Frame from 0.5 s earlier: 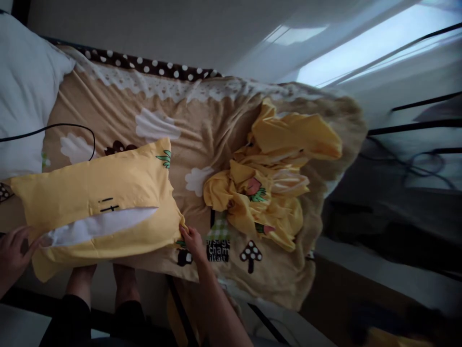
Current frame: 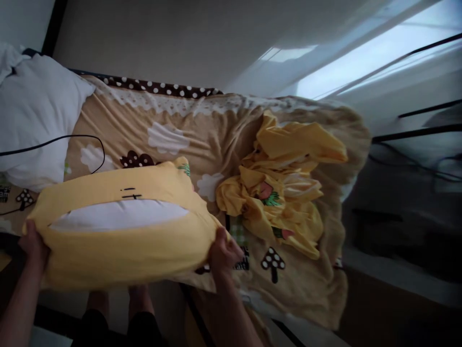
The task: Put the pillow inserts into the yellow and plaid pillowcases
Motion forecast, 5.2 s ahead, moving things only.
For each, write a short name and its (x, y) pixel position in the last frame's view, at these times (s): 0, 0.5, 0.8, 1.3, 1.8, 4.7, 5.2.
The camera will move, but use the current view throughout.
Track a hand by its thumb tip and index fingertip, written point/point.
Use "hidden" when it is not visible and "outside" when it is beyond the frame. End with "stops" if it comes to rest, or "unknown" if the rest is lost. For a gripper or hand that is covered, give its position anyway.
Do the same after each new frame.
pillow in yellow rabbit pillowcase: (126, 227) (137, 231) (136, 229) (136, 227) (140, 232) (174, 175) (156, 191)
left hand: (35, 219)/(40, 222) (73, 219)/(67, 207) (108, 229)/(110, 210) (82, 220)/(80, 203) (64, 235)/(71, 213) (100, 136)/(98, 136) (125, 197)/(133, 184)
right hand: (214, 227)/(206, 236) (210, 245)/(210, 241) (147, 237)/(152, 222) (193, 242)/(199, 226) (211, 262)/(213, 232) (219, 237)/(214, 228) (183, 199)/(187, 185)

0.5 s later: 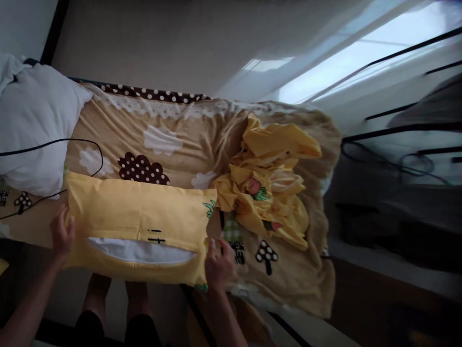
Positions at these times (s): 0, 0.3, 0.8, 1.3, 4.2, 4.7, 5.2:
pillow in yellow rabbit pillowcase: (139, 229) (137, 228) (137, 227) (141, 230) (172, 174) (155, 190) (154, 193)
left hand: (75, 219)/(69, 208) (110, 229)/(111, 210) (84, 221)/(81, 205) (67, 234)/(74, 213) (101, 138)/(99, 139) (126, 196)/(134, 184) (141, 161)/(139, 151)
right hand: (209, 241)/(209, 238) (148, 236)/(153, 221) (193, 240)/(198, 224) (211, 257)/(211, 229) (216, 231)/(212, 224) (181, 197)/(185, 184) (180, 174)/(184, 165)

